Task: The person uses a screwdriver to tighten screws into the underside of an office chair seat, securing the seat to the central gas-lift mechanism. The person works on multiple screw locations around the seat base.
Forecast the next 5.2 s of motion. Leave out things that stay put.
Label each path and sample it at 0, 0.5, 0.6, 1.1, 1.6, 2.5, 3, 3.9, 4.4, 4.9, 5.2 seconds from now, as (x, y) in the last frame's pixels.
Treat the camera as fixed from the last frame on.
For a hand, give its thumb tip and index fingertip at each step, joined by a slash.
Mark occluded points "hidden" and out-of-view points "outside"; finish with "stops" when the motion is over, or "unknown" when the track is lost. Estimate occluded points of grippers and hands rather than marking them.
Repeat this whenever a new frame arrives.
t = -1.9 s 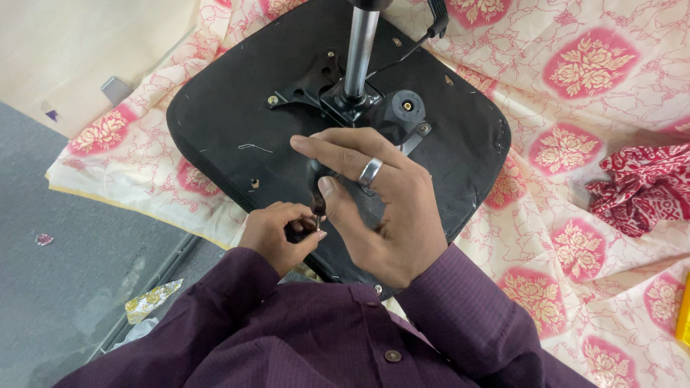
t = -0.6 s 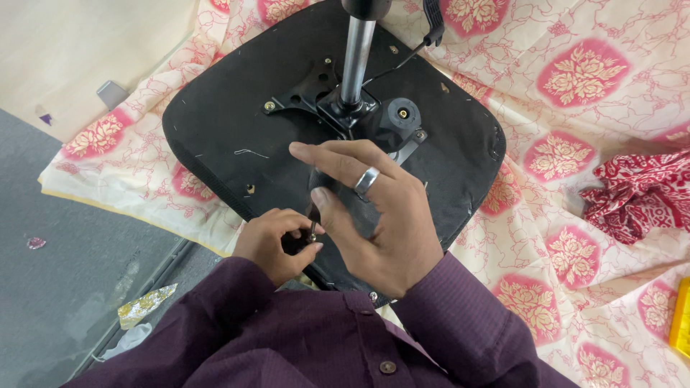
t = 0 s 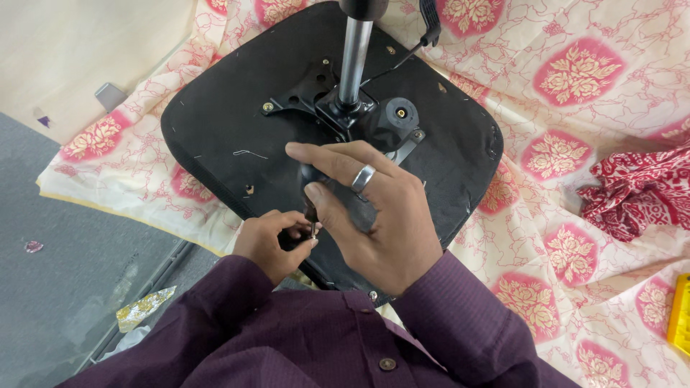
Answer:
right hand: (318, 197)/(300, 153) (313, 187)/(299, 149) (329, 193)/(302, 150) (298, 189)/(293, 147) (306, 186)/(289, 143) (319, 182)/(297, 148) (303, 195)/(298, 154) (320, 183)/(295, 146) (297, 197)/(283, 155) (299, 198)/(297, 148) (290, 195)/(286, 143)

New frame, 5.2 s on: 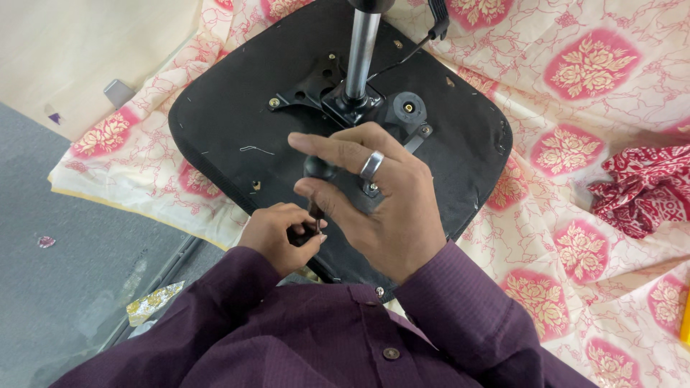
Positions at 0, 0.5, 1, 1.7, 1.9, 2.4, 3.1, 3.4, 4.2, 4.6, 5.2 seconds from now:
black-handled screwdriver: (317, 190) (312, 196) (319, 191) (315, 190) (307, 193) (303, 197) (309, 195) (298, 201) (314, 190) (318, 186) (310, 188)
left hand: (323, 240)/(320, 226) (325, 245)/(316, 232) (321, 242)/(319, 227) (322, 243)/(317, 231) (322, 241)/(308, 233) (321, 243)/(302, 239) (320, 241)/(320, 227) (319, 242)/(313, 226) (319, 242)/(321, 227) stops
right hand: (299, 190)/(296, 137) (295, 200)/(284, 156) (301, 194)/(296, 162) (302, 192)/(300, 154) (302, 193)/(289, 153) (297, 204)/(282, 166) (295, 195)/(293, 160) (301, 200)/(282, 169) (305, 191)/(300, 151) (310, 189)/(307, 146) (316, 183)/(294, 140)

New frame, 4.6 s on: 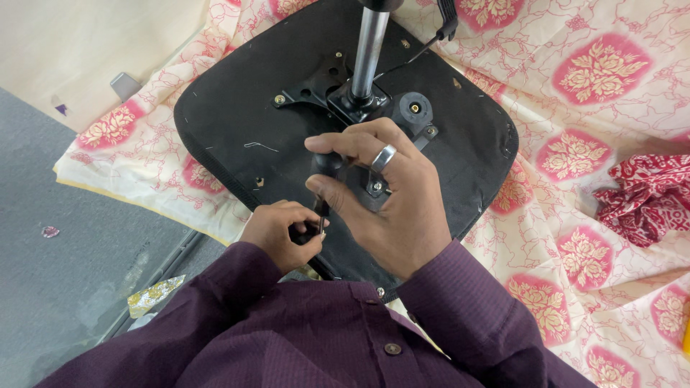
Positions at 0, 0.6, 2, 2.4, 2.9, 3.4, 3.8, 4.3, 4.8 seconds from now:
black-handled screwdriver: (323, 184) (316, 185) (321, 186) (322, 188) (332, 185) (325, 187) (317, 191) (321, 186) (343, 187)
right hand: (316, 187)/(314, 144) (322, 181)/(302, 137) (322, 185)/(301, 129) (316, 187)/(308, 146) (348, 175)/(315, 143) (341, 184)/(311, 136) (317, 189)/(293, 151) (324, 186)/(305, 142) (340, 171)/(335, 147)

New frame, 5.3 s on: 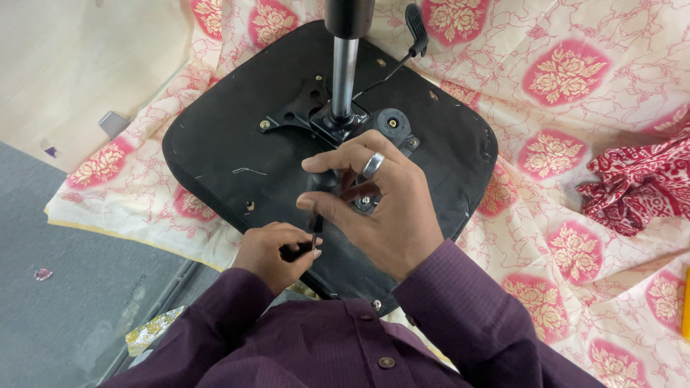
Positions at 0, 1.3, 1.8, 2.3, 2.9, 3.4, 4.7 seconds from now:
black-handled screwdriver: (318, 200) (309, 207) (309, 211) (311, 215) (319, 206) (314, 207) (306, 211)
right hand: (304, 201)/(306, 163) (324, 197)/(292, 160) (312, 210)/(298, 161) (302, 209)/(290, 176) (332, 202)/(310, 159) (319, 199)/(306, 166) (296, 212)/(292, 175)

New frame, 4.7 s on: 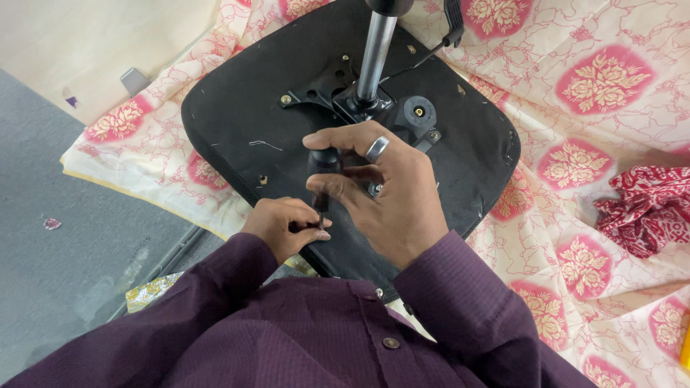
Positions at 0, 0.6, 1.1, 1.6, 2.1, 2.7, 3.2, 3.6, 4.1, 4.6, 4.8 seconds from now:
black-handled screwdriver: (322, 183) (362, 172) (500, 139) (522, 147) (469, 149) (441, 155) (413, 151) (306, 121) (297, 121) (293, 120) (284, 119)
metal screw: (393, 191) (393, 191) (393, 191) (424, 189) (373, 187) (276, 169) (273, 176) stops
left hand: (325, 238)/(327, 226) (327, 235)/(328, 218) (365, 207)/(370, 196) (411, 201)/(407, 194) (358, 203)/(369, 181) (266, 167)/(267, 155) (270, 181)/(269, 164) (262, 184)/(253, 148) (268, 183)/(259, 157) (271, 186)/(263, 172) (270, 185)/(262, 173)
right hand: (312, 184)/(312, 144) (365, 160)/(375, 122) (530, 123)/(547, 92) (547, 130)/(566, 110) (490, 124)/(508, 100) (461, 136)/(478, 111) (433, 128)/(451, 99) (314, 106)/(322, 67) (291, 105)/(312, 65) (273, 97)/(303, 61) (265, 103)/(285, 62)

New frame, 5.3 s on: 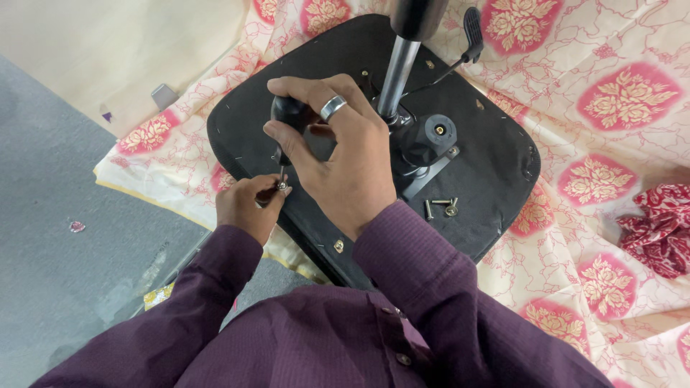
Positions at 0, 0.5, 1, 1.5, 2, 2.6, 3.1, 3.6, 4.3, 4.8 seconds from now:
black-handled screwdriver: (286, 134) (273, 135) (271, 133) (275, 135) (278, 132) (259, 131) (281, 123) (271, 132) (273, 132) (282, 135)
right hand: (278, 128)/(273, 83) (269, 122)/(253, 71) (265, 122)/(249, 75) (272, 124)/(251, 78) (266, 127)/(257, 80) (240, 142)/(227, 99) (270, 123)/(261, 81) (271, 119)/(250, 76) (272, 126)/(252, 84) (271, 115)/(262, 81)

